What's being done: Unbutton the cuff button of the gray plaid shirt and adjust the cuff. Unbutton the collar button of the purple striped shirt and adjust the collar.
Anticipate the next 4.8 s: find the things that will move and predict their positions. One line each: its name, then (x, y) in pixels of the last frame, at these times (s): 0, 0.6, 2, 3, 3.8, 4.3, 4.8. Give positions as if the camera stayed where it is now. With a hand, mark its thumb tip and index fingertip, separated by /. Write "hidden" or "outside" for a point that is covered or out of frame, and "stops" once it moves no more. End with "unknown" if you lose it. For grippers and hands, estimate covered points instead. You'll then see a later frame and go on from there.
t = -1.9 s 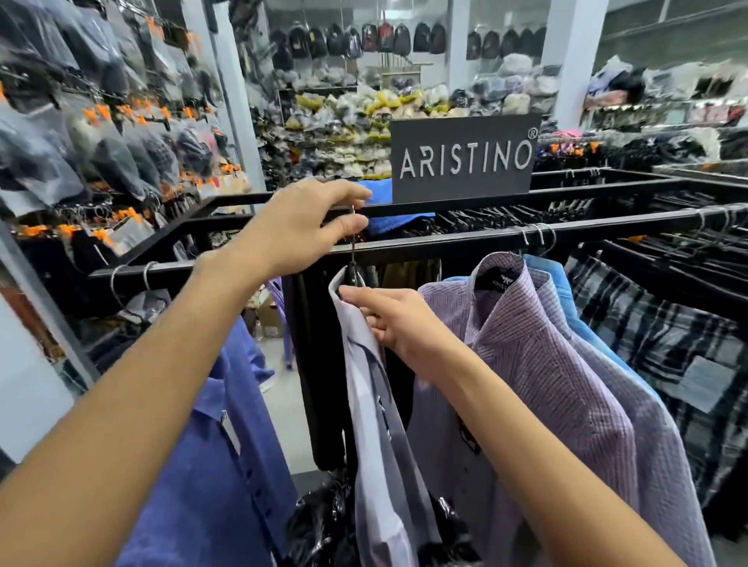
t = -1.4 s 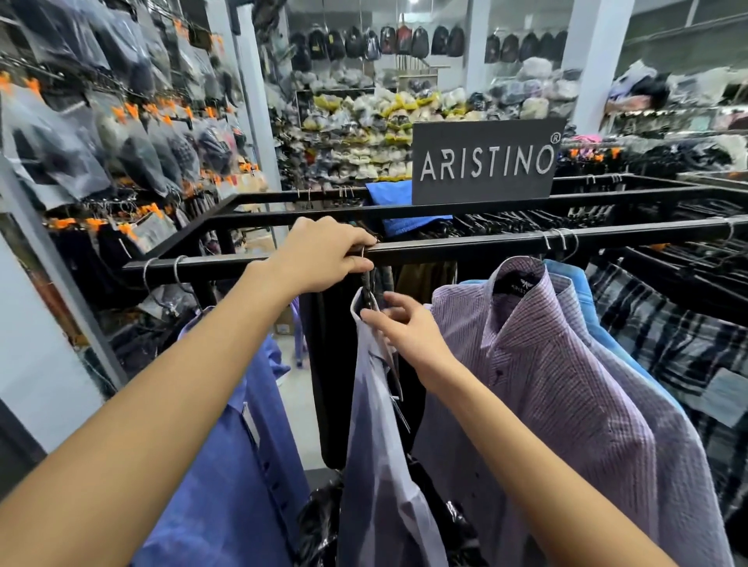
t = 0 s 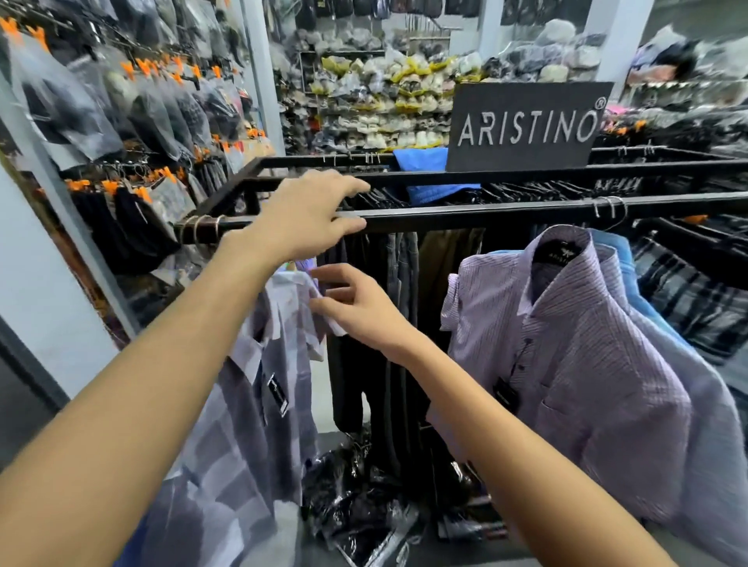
gray plaid shirt on hanger: (251, 427) (334, 332) stops
purple striped shirt on hanger: (561, 374) (552, 393) (478, 377) (486, 396) (472, 403) (479, 406) (480, 409)
left hand: (364, 220)/(365, 189) (568, 256)/(563, 256) (461, 241)/(452, 242) (446, 257)/(454, 250) (419, 292)/(436, 281) (482, 287)/(469, 315) (489, 282)/(483, 305)
right hand: (312, 300)/(312, 275) (578, 292)/(579, 270) (497, 268)/(506, 269) (522, 276)/(511, 267) (486, 292)/(475, 283) (497, 308)/(483, 287) (510, 301)/(501, 287)

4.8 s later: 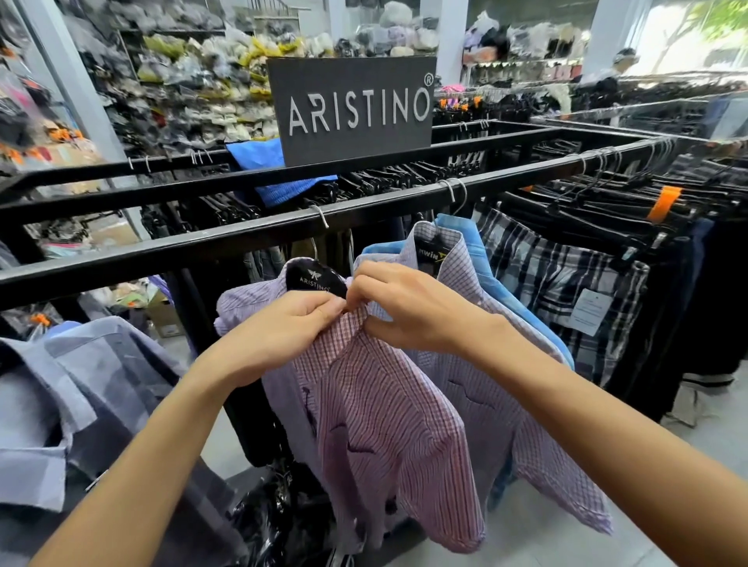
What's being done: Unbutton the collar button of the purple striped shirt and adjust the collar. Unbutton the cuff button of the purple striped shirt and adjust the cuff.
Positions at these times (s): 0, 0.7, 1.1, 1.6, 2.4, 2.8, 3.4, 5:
purple striped shirt on hanger: (374, 427) (356, 441) (347, 448) (345, 449) (347, 427) (336, 447) (341, 415) (369, 363)
left hand: (342, 299)/(343, 325) (321, 327)/(319, 347) (336, 323)/(325, 348) (319, 333)/(327, 340) (308, 281)/(309, 271) (322, 285)/(328, 288) (317, 518)/(328, 498) (268, 367)/(281, 344)
right hand: (370, 315)/(357, 301) (336, 343)/(319, 313) (341, 317)/(352, 310) (356, 322)/(339, 304) (333, 308)/(316, 314) (325, 358)/(312, 289) (326, 529)/(326, 513) (296, 386)/(298, 353)

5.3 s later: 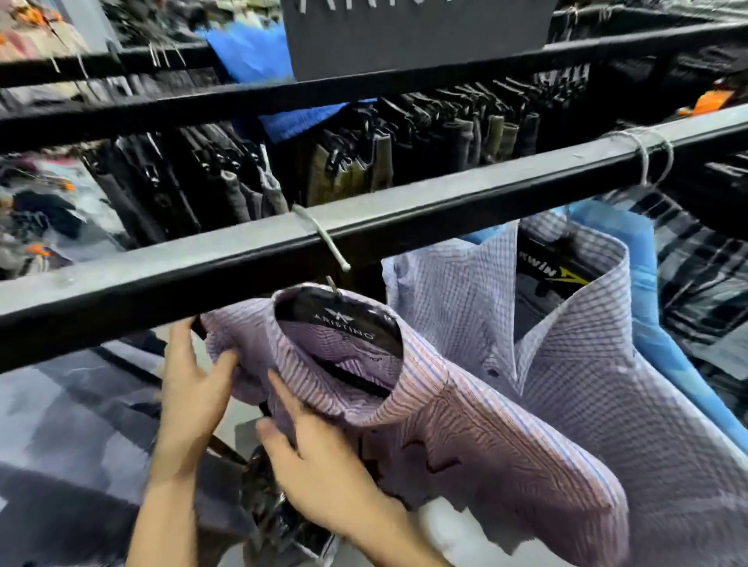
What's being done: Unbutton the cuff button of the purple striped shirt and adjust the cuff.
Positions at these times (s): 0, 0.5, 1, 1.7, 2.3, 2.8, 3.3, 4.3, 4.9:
purple striped shirt on hanger: (432, 444) (451, 483) (465, 453) (383, 452) (363, 496) (342, 548) (380, 529) outside (398, 500)
left hand: (233, 348)/(209, 299) (235, 374)/(251, 374) (250, 443)/(246, 433) (212, 552)/(211, 529) outside outside outside outside (248, 369)/(238, 316)
right hand: (257, 417)/(271, 357) (242, 376)/(248, 357) (253, 435)/(254, 417) (240, 509)/(225, 495) outside outside outside (511, 418)/(532, 351) (410, 369)/(428, 385)

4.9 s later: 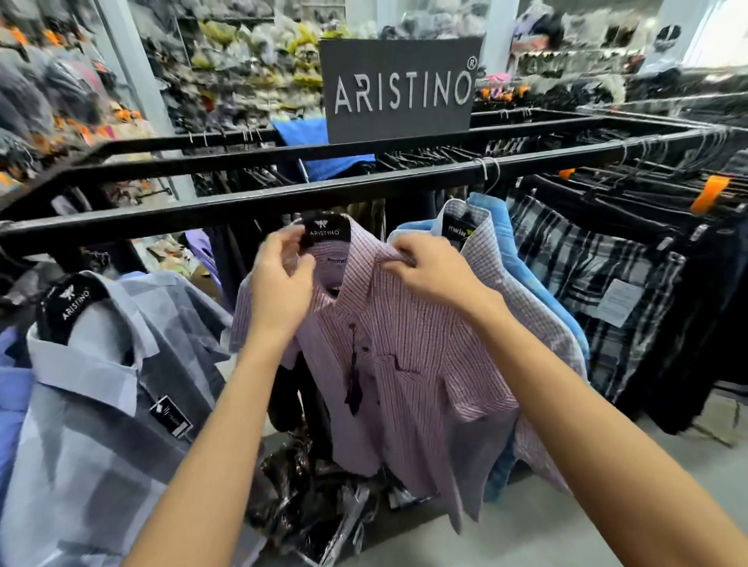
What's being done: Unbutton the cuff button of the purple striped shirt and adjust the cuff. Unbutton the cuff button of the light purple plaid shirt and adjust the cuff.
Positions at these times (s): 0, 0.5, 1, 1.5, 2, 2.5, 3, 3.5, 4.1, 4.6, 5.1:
purple striped shirt on hanger: (380, 357) (379, 408) (311, 410) (243, 432) (231, 434) (180, 478) (171, 411) stops
light purple plaid shirt on hanger: (532, 321) (532, 321) (532, 321) (532, 321) (532, 321) (532, 321) (532, 321) (519, 344) (444, 335) (393, 376) (436, 348)
left hand: (308, 255)/(306, 229) (311, 280)/(302, 238) (254, 208)/(237, 234) (212, 176)/(202, 198) (140, 208)/(118, 224) (188, 308)/(194, 302) (387, 310)/(395, 304) (467, 262)/(468, 262) (402, 302)/(373, 268) (323, 328)/(320, 303) (324, 282)/(321, 257)
right hand: (384, 265)/(392, 269) (393, 310)/(385, 305) (327, 269)/(322, 252) (201, 255)/(216, 239) (135, 284)/(145, 282) (195, 315)/(171, 288) (415, 296)/(411, 267) (499, 278)/(502, 243) (417, 301)/(413, 264) (450, 301)/(445, 273) (348, 333)/(342, 313)

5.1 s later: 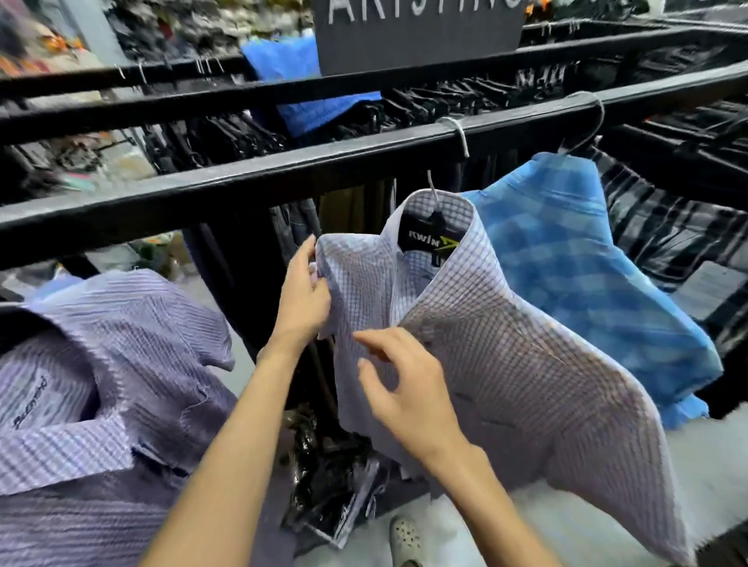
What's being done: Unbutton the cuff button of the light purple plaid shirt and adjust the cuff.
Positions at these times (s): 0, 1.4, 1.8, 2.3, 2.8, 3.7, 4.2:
light purple plaid shirt on hanger: (485, 374) (481, 385) (470, 379) (482, 359) (500, 366) (501, 374) (485, 422)
left hand: (325, 277)/(319, 242) (314, 398)/(310, 395) (325, 414)/(326, 400) (331, 441)/(321, 440) (340, 467)/(349, 456) (352, 531)/(340, 541) outside
right hand: (366, 361)/(356, 333) (321, 401)/(317, 383) (350, 403)/(347, 399) (337, 420)/(326, 408) (361, 459)/(348, 453) (364, 527)/(375, 517) outside

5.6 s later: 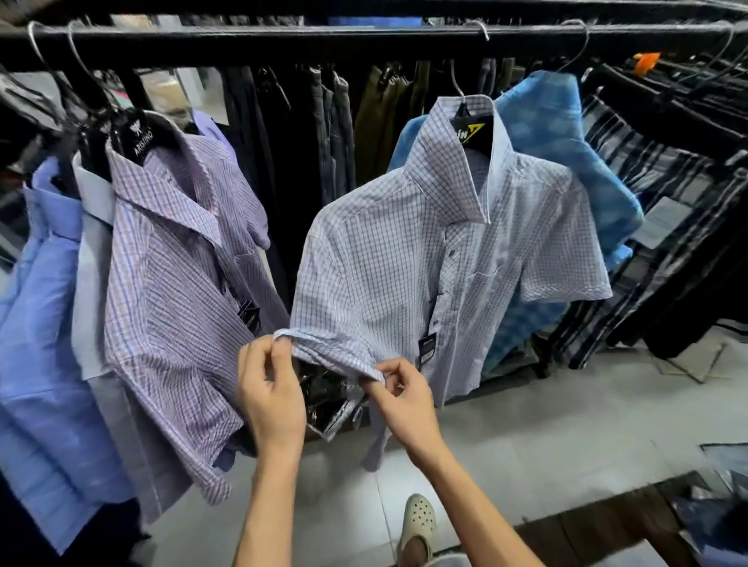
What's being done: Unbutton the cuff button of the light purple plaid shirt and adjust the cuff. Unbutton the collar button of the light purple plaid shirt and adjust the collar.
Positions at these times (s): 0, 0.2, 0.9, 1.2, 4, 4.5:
light purple plaid shirt on hanger: (444, 269) (433, 267) (426, 256) (429, 259) (455, 203) (464, 192)
left hand: (282, 339)/(291, 354) (281, 337)/(291, 354) (310, 346)/(327, 323) (286, 353)/(302, 334) (424, 109)/(432, 117) (416, 115)/(431, 109)
right hand: (366, 378)/(375, 376) (348, 381)/(362, 378) (389, 366)/(388, 363) (384, 369)/(373, 364) (518, 145)/(503, 122) (517, 153)/(514, 140)

